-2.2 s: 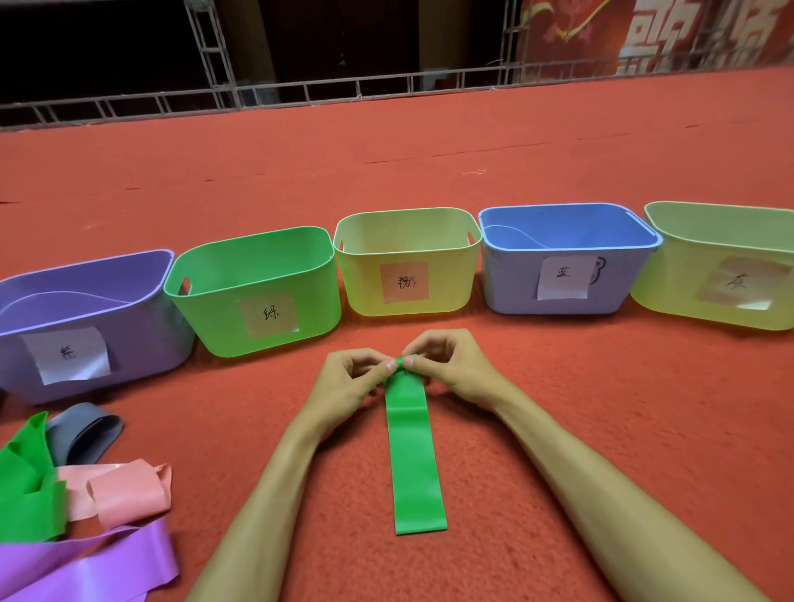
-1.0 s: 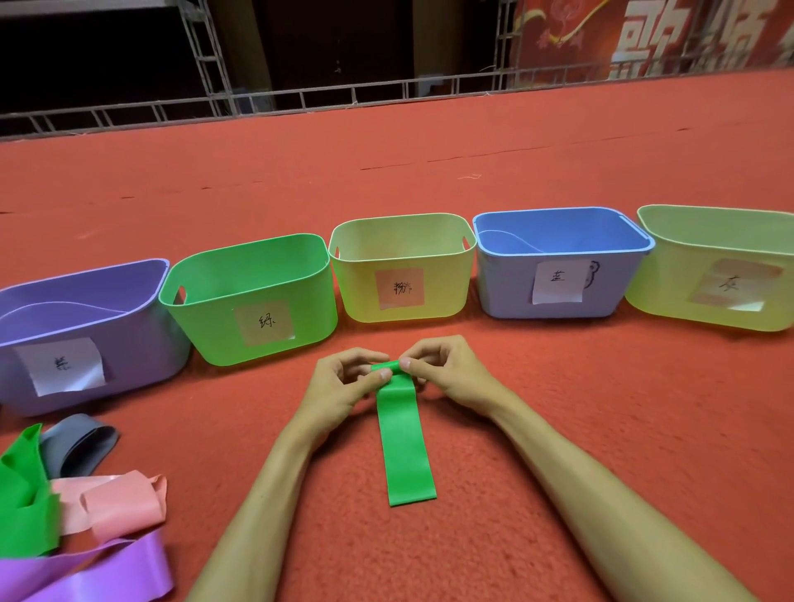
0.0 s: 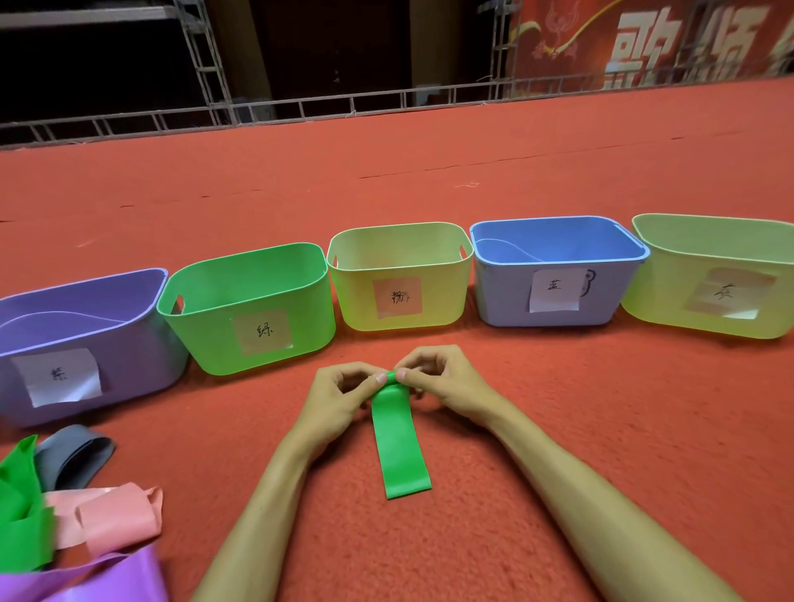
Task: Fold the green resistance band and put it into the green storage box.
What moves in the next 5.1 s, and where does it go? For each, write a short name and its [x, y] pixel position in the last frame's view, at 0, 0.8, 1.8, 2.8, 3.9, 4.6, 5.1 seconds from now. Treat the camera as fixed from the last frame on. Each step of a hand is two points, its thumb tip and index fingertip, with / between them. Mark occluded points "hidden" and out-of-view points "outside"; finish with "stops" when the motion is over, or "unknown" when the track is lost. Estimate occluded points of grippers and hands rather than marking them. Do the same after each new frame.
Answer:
green resistance band: [398, 434] [397, 424] [398, 414] [391, 404] [390, 389] [390, 376] [386, 373]
left hand: [383, 376]/[390, 380] [381, 376]/[387, 375] [386, 380]/[388, 381] [391, 383]/[389, 373] [387, 383]/[387, 378] [387, 384]/[389, 377] [392, 400]/[382, 381]

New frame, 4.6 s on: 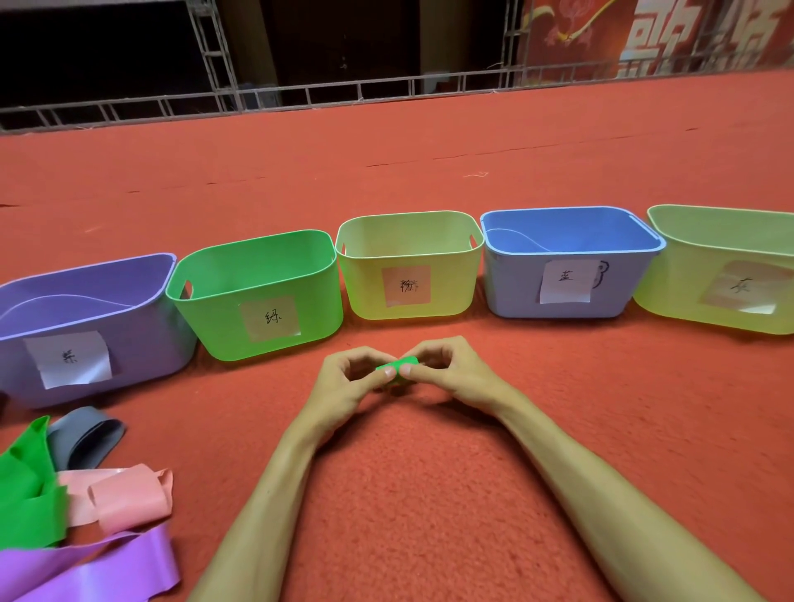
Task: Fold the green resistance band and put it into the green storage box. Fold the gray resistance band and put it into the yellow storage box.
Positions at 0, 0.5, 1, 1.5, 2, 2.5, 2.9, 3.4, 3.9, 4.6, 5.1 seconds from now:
green resistance band: [398, 365] [395, 362] [317, 261] [265, 278] [267, 294] hidden hidden hidden hidden hidden hidden
gray resistance band: [84, 437] [84, 437] [84, 437] [84, 437] [84, 437] [84, 437] [84, 437] [52, 428] [116, 371] [444, 491] [447, 498]
left hand: [395, 372]/[397, 366] [400, 388]/[391, 370] [314, 273]/[313, 267] [264, 283]/[256, 268] [255, 299]/[254, 282] [92, 321]/[89, 316] outside outside [144, 411]/[136, 354] outside [454, 516]/[391, 591]
right hand: [404, 370]/[400, 367] [398, 375]/[400, 359] [327, 269]/[318, 256] [272, 281]/[275, 273] [283, 292]/[276, 286] [116, 317]/[109, 321] [148, 439]/[137, 423] [74, 390]/[60, 382] [85, 241]/[45, 235] [440, 355]/[437, 345] [431, 371]/[427, 363]

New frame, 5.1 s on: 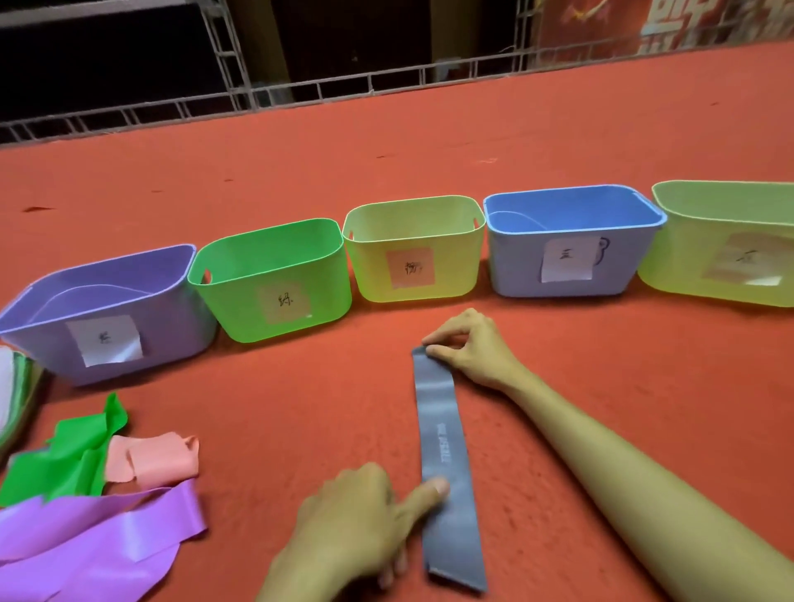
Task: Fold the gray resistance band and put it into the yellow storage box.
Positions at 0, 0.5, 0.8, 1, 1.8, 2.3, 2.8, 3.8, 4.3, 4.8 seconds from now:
left hand: [448, 472]/[392, 539] [429, 352]/[424, 346] [430, 348]/[420, 350] [422, 346]/[421, 351] [427, 352]/[427, 352] [429, 364]/[426, 361] [423, 359]/[420, 354] [426, 369]/[427, 361] [422, 354]/[420, 349] [426, 367]/[422, 359]
right hand: [433, 348]/[429, 341] [434, 346]/[432, 337] [427, 341]/[430, 347] [427, 347]/[431, 351] [437, 355]/[437, 356] [434, 362]/[434, 360] [429, 359]/[428, 355] [427, 370]/[431, 362] [427, 359]/[427, 353] [432, 361]/[433, 357]

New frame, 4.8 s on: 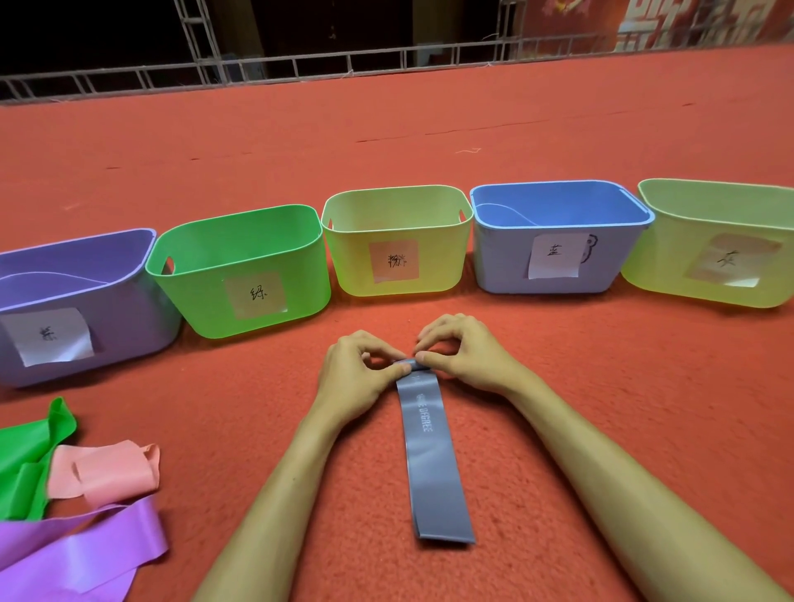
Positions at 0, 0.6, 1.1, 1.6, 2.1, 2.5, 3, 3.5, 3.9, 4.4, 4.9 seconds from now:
gray resistance band: [431, 449] [431, 450] [428, 438] [430, 432] [428, 415] [428, 418] [429, 413] [427, 409] [426, 393] [427, 392] [425, 385]

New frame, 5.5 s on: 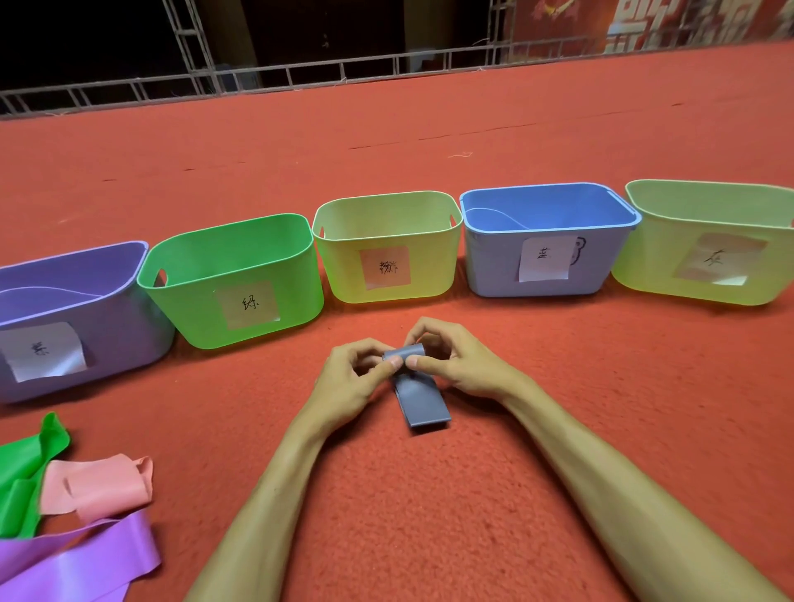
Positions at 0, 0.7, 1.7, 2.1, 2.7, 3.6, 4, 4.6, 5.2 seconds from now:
gray resistance band: [416, 386] [411, 372] [402, 349] [399, 350] [463, 299] [774, 191] [772, 217] [779, 230] hidden
left hand: [403, 355]/[402, 357] [399, 356]/[401, 356] [385, 341]/[394, 353] [397, 364]/[396, 338] [452, 317]/[448, 294] [756, 203]/[755, 195] [761, 234]/[742, 220] [745, 209]/[739, 202] [321, 317]/[316, 330]
right hand: [408, 358]/[410, 350] [406, 346]/[402, 339] [403, 358]/[396, 334] [404, 352]/[402, 337] [466, 309]/[465, 297] [762, 218]/[771, 199] [764, 220]/[773, 204] outside/[793, 190] [366, 318]/[372, 327]

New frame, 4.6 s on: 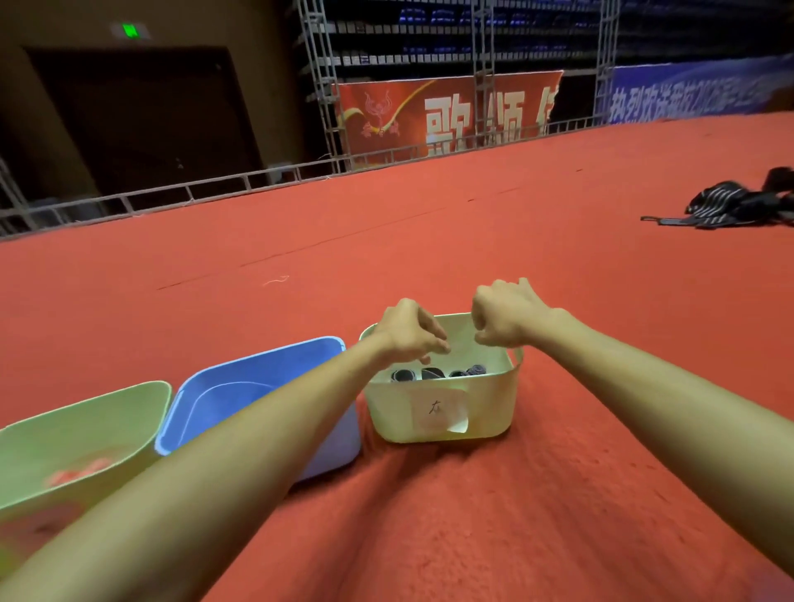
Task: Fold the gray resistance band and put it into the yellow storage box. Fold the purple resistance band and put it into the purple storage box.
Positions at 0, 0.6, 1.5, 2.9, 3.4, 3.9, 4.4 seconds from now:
left hand: [445, 353]/[441, 346] outside unknown
right hand: [485, 331]/[480, 326] outside outside outside outside outside outside

